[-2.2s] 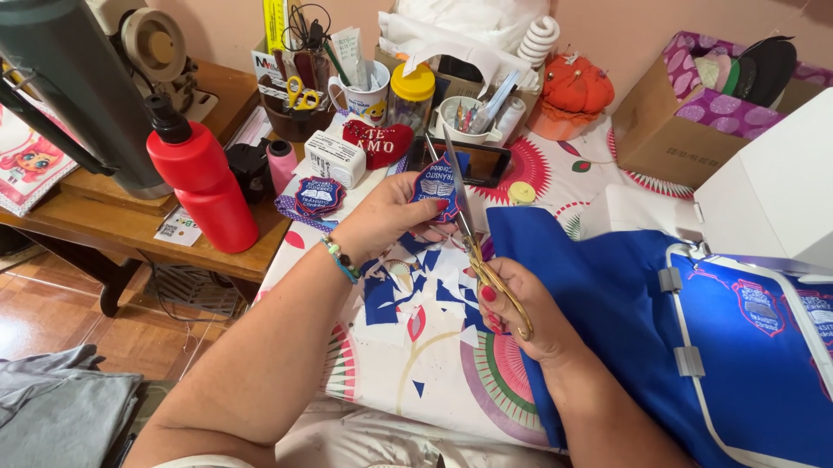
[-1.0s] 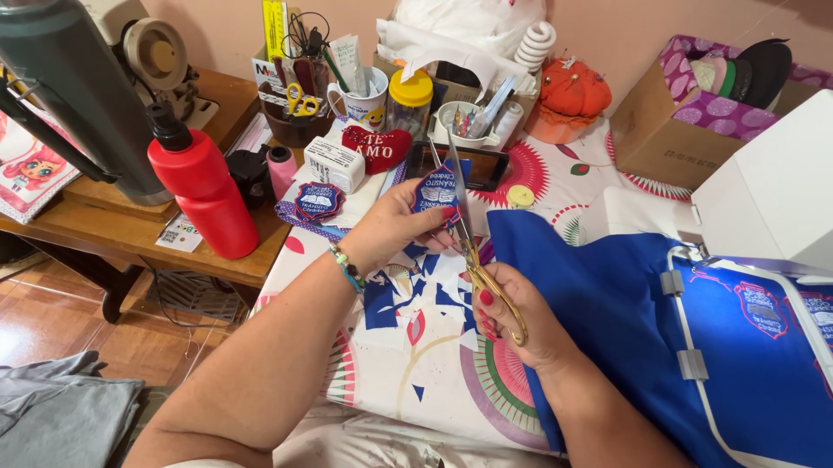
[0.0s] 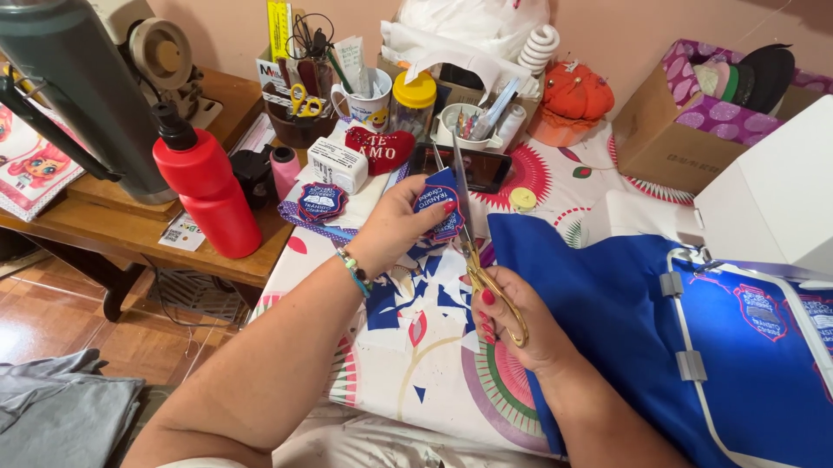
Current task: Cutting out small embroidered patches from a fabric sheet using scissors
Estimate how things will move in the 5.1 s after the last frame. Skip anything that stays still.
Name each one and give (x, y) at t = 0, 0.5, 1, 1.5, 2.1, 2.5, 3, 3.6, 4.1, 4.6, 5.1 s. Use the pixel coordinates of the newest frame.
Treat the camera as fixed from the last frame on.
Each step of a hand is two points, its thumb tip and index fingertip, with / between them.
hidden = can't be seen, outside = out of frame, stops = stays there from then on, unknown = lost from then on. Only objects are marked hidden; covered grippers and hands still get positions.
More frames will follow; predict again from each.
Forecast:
blue embroidered patch with pink border: (440, 209) (445, 213) (444, 212) (442, 208) (446, 217) (437, 216) (432, 213) (431, 217) (421, 214) (425, 221) (424, 221)
left hand: (454, 206)/(451, 191) (457, 205)/(456, 196) (456, 207)/(454, 196) (456, 203)/(455, 191) (457, 208)/(459, 202) (453, 206)/(453, 200) (448, 201)/(448, 194) (452, 211)/(452, 205) (445, 214)/(442, 204) stops

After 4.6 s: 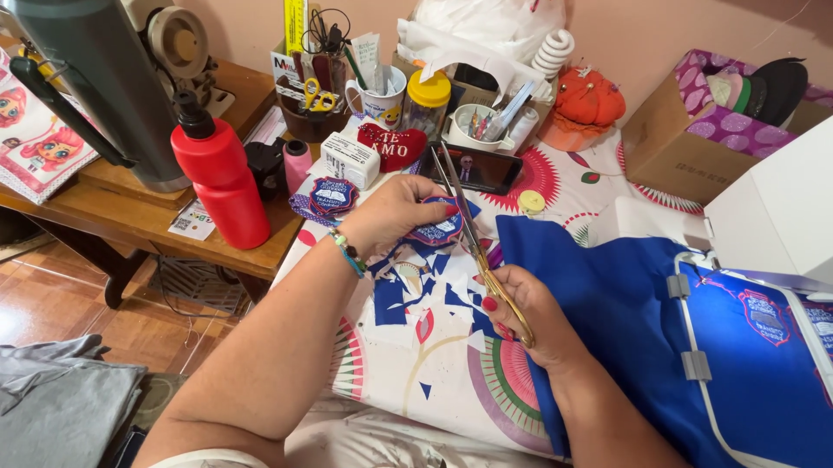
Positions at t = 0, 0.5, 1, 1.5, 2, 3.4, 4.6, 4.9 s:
gold-handled scissors: (479, 256) (479, 255) (478, 257) (480, 256) (484, 257) (532, 229) (530, 227) (522, 229)
blue embroidered patch with pink border: (437, 220) (436, 220) (439, 229) (446, 231) (455, 232) (483, 277) (486, 286) (486, 264)
left hand: (455, 214)/(456, 209) (455, 211)/(452, 207) (458, 222)/(460, 220) (462, 221)/(465, 222) (469, 221)/(470, 225) (485, 299)/(499, 278) (467, 285)/(483, 272) (485, 261)/(489, 257)
right hand: (480, 296)/(479, 281) (480, 299)/(480, 283) (480, 297)/(479, 282) (482, 295)/(479, 283) (482, 289)/(479, 281) (501, 271)/(519, 247) (498, 272)/(523, 246) (489, 275)/(512, 248)

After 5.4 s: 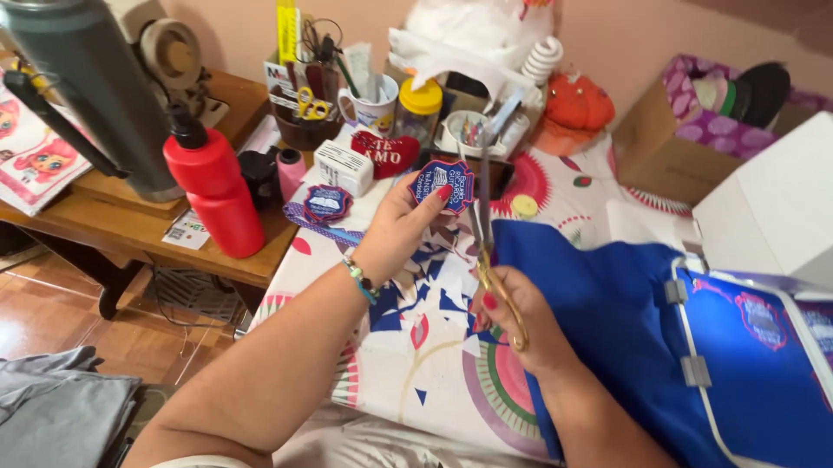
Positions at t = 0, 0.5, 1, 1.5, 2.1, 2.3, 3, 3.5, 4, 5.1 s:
blue embroidered patch with pink border: (444, 186) (446, 192) (447, 195) (452, 192) (455, 194) (455, 194) (450, 200) (445, 211) (450, 216) (461, 233)
left hand: (446, 192)/(447, 179) (453, 196)/(455, 186) (453, 199)/(457, 189) (449, 215)/(453, 196) (458, 221)/(460, 215) (457, 219)/(459, 216) (455, 213)/(452, 194) (457, 228)/(453, 207) (470, 229)/(456, 221) (470, 220)/(467, 223)

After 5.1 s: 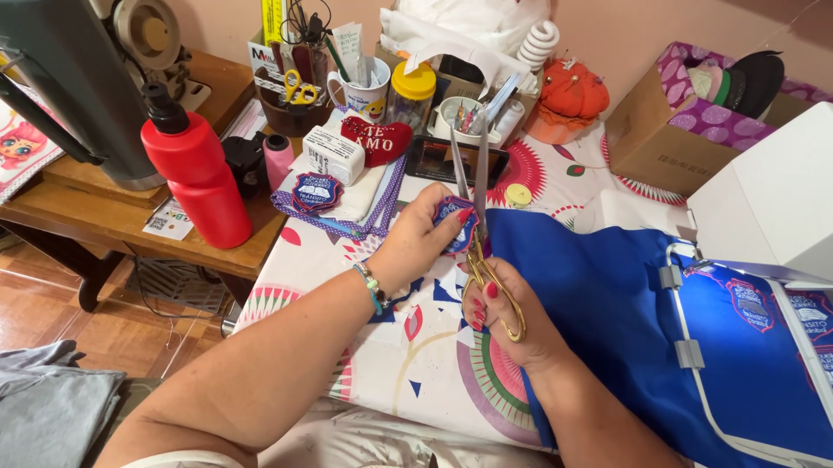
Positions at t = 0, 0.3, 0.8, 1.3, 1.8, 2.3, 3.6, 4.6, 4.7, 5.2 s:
gold-handled scissors: (476, 244) (475, 247) (476, 250) (476, 250) (474, 248) (474, 245) (510, 226) (470, 250) stops
blue embroidered patch with pink border: (454, 224) (453, 224) (458, 229) (466, 233) (469, 238) (468, 236) (478, 255) (438, 192) stops
left hand: (464, 209)/(461, 213) (461, 207)/(459, 212) (474, 215)/(473, 219) (465, 216)/(468, 229) (472, 218)/(472, 235) (471, 222)/(472, 237) (493, 247)/(483, 219) (439, 208)/(444, 195) stops
right hand: (486, 281)/(465, 266) (489, 285)/(462, 266) (486, 284)/(472, 268) (482, 281)/(463, 271) (489, 287)/(462, 269) (495, 284)/(460, 264) (484, 274)/(502, 248) (478, 296)/(474, 275) stops

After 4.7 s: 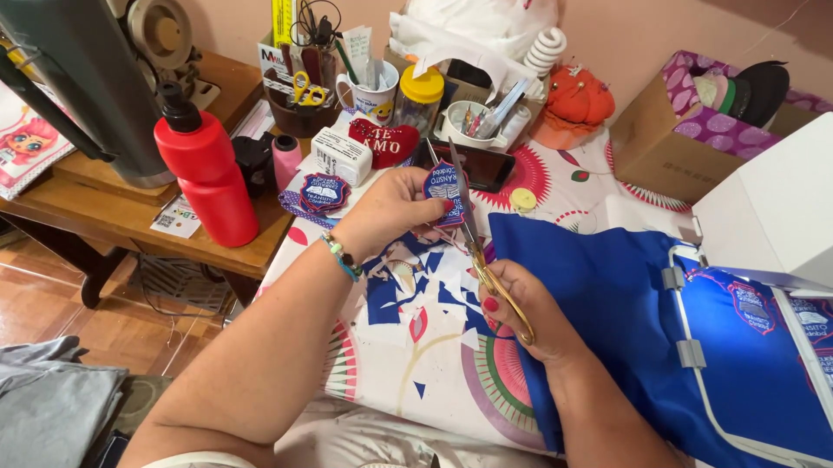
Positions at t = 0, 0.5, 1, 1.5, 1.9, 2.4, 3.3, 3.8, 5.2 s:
gold-handled scissors: (476, 252) (476, 253) (474, 253) (476, 253) (478, 255) (478, 254) (483, 254) (481, 258) (493, 254)
blue embroidered patch with pink border: (445, 194) (445, 195) (446, 195) (447, 194) (450, 196) (448, 201) (451, 201) (448, 226) (463, 242)
left hand: (448, 211)/(454, 197) (447, 214)/(455, 199) (448, 214)/(455, 199) (448, 210)/(454, 196) (449, 212)/(457, 198) (460, 225)/(465, 208) (465, 214)/(458, 181) (456, 224)/(459, 208) (473, 235)/(477, 232)
right hand: (483, 300)/(479, 279) (483, 301)/(480, 278) (479, 302)/(476, 277) (477, 305)/(475, 277) (481, 305)/(478, 278) (480, 303)/(477, 277) (485, 292)/(480, 273) (483, 302)/(481, 286) (508, 311)/(493, 285)

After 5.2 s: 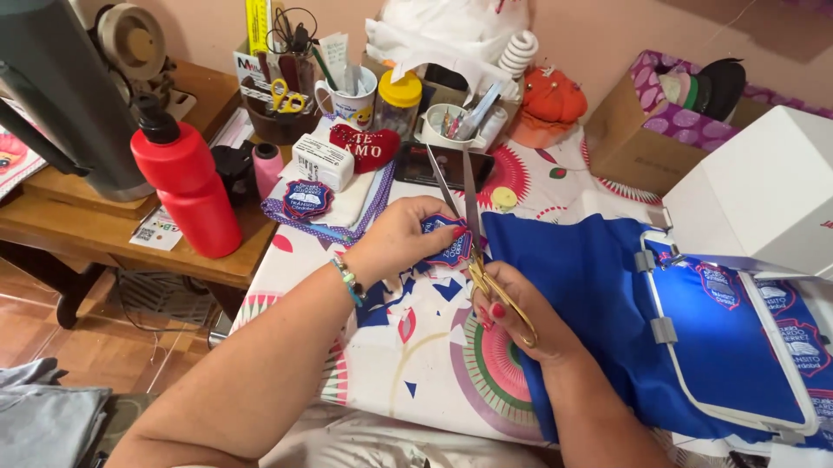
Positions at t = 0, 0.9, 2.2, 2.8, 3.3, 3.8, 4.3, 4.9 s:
gold-handled scissors: (475, 254) (475, 258) (467, 248) (476, 254) (450, 295) (440, 295) stops
blue embroidered patch with pink border: (445, 243) (457, 246) (470, 248) (470, 242) (465, 237) (470, 246) (472, 270) (377, 136)
left hand: (454, 236)/(459, 232) (458, 230)/(463, 233) (459, 234)/(448, 247) (461, 229)/(445, 246) (453, 215)/(462, 218) (461, 220)/(470, 223) (478, 237)/(474, 255) (371, 139)/(374, 142)
right hand: (492, 308)/(477, 284) (485, 300)/(471, 282) (483, 305)/(457, 299) (483, 303)/(463, 287) (458, 345)/(468, 306) (495, 286)/(490, 273) (476, 277)/(481, 285) (497, 270)/(494, 256)

